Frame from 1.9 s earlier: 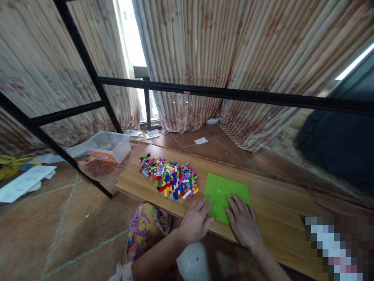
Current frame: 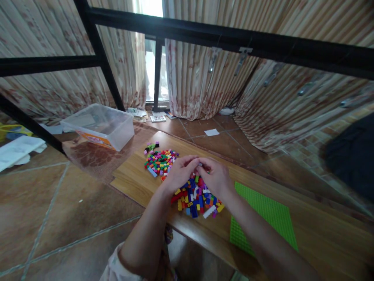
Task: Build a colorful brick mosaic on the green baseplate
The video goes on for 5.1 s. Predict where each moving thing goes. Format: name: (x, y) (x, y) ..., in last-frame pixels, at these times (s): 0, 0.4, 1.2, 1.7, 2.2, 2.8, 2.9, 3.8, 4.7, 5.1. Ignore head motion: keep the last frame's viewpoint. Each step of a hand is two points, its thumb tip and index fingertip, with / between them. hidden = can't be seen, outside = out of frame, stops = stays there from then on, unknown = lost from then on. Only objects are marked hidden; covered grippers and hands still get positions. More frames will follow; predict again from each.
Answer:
gray brick: (200, 164) (181, 152) (191, 157) (225, 193) (258, 205) (251, 199) (250, 200) (256, 201) stops
dark blue brick: hidden hidden (214, 190) (294, 245) (313, 242) (266, 207) (268, 210) (267, 207) stops
left hand: (202, 160)/(206, 163) (183, 150)/(182, 149) (194, 157)/(193, 153) (236, 199)/(237, 195) (268, 212)/(271, 211) (254, 203)/(263, 200) (254, 204)/(264, 201) (264, 203)/(262, 203) stops
right hand: (197, 165)/(192, 163) (191, 184)/(190, 177) (214, 192)/(211, 185) (297, 245)/(291, 237) (315, 247)/(301, 235) (269, 212)/(260, 206) (269, 212)/(261, 207) (269, 210)/(263, 207) (273, 213)/(267, 211) (273, 212)/(265, 209)

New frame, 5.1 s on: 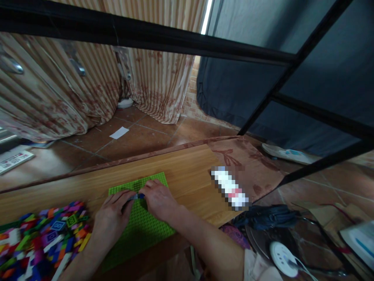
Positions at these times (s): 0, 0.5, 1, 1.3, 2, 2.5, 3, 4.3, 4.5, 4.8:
gray brick: (134, 197) (134, 199) (133, 199) (134, 199) (134, 201) (135, 203) (133, 203) stops
left hand: (134, 199)/(136, 195) (131, 203)/(135, 193) (130, 202)/(134, 193) (129, 202)/(137, 197) (131, 203)/(138, 200) (131, 207)/(137, 205) (130, 207)/(136, 205) (124, 204)/(131, 204) stops
right hand: (147, 197)/(142, 199) (147, 197)/(141, 198) (146, 195)/(140, 197) (146, 195)/(141, 196) (147, 197)/(141, 197) (146, 198)/(141, 198) (142, 199)/(138, 198) (135, 203)/(133, 203) stops

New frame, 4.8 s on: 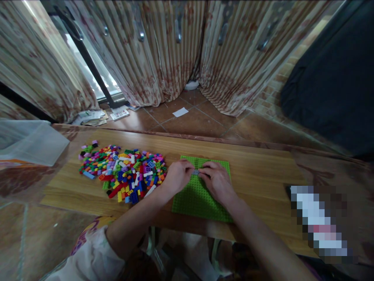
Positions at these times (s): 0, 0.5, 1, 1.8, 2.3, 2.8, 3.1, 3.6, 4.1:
left hand: (192, 170)/(195, 173) (191, 169)/(195, 172) (192, 169)/(197, 170) (195, 176)/(197, 178) (195, 175)/(198, 177) (196, 178)/(201, 171) stops
right hand: (200, 174)/(196, 173) (199, 174)/(197, 172) (208, 174)/(207, 170) (204, 175)/(201, 173) stops

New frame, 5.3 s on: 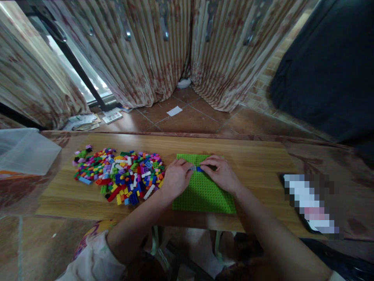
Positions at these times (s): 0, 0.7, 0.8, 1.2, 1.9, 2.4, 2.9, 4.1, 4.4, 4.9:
left hand: (192, 171)/(193, 169) (193, 170)/(196, 171) (193, 170)/(196, 170) (193, 171)/(194, 169) (190, 171)/(192, 169) (197, 166)/(201, 167) (199, 167)/(198, 169) (144, 140)/(150, 139) (144, 138)/(150, 137) (138, 135)/(145, 135)
right hand: (201, 166)/(199, 166) (196, 169)/(195, 168) (196, 170)/(195, 169) (196, 170)/(194, 171) (198, 172)/(193, 164) (205, 166)/(202, 166) (203, 168)/(201, 168) (190, 193)/(187, 194) (187, 193)/(184, 195) (152, 196)/(146, 193)

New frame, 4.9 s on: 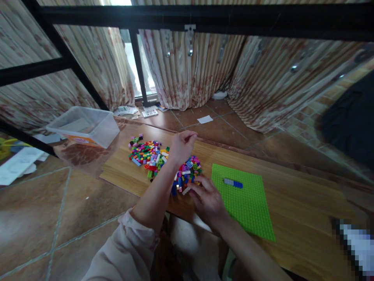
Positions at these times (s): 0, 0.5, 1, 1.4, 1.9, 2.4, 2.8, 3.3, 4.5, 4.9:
dark blue brick: hidden (174, 192) (174, 192) (193, 192) (219, 194) (233, 190) (233, 187) (228, 186) stops
left hand: (195, 136)/(199, 136) (188, 133)/(192, 134) (185, 133)/(189, 134) (187, 135)/(190, 134) (203, 143)/(205, 143) (224, 171)/(228, 172) (224, 177)/(228, 179) (221, 179)/(228, 178) stops
right hand: (192, 192)/(186, 187) (182, 194)/(181, 186) (174, 196)/(175, 191) (177, 190)/(177, 191) (225, 199)/(220, 195) (237, 190)/(231, 190) (239, 191)/(237, 189) (231, 193)/(227, 187) (229, 190)/(226, 186) (229, 190)/(224, 187)

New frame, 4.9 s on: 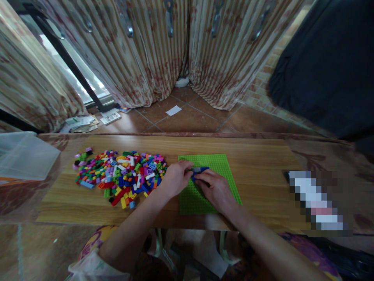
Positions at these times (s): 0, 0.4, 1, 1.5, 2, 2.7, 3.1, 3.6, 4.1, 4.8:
small light blue brick: hidden hidden hidden hidden (132, 206) (132, 206) (132, 206) hidden hidden (161, 222)
left hand: (191, 173)/(194, 168) (189, 171)/(195, 169) (194, 172)/(195, 169) (194, 172)/(195, 170) (190, 167)/(196, 167) (211, 194)/(200, 168) (212, 194)/(199, 169) (156, 146)/(151, 137) (111, 139)/(118, 135) (128, 144)/(133, 139)
right hand: (196, 181)/(192, 180) (196, 180)/(192, 180) (198, 184)/(192, 178) (199, 188)/(193, 179) (205, 182)/(200, 172) (213, 171)/(208, 169) (210, 175)/(205, 173) (206, 180)/(202, 175) (144, 219)/(139, 210) (161, 227)/(154, 219)

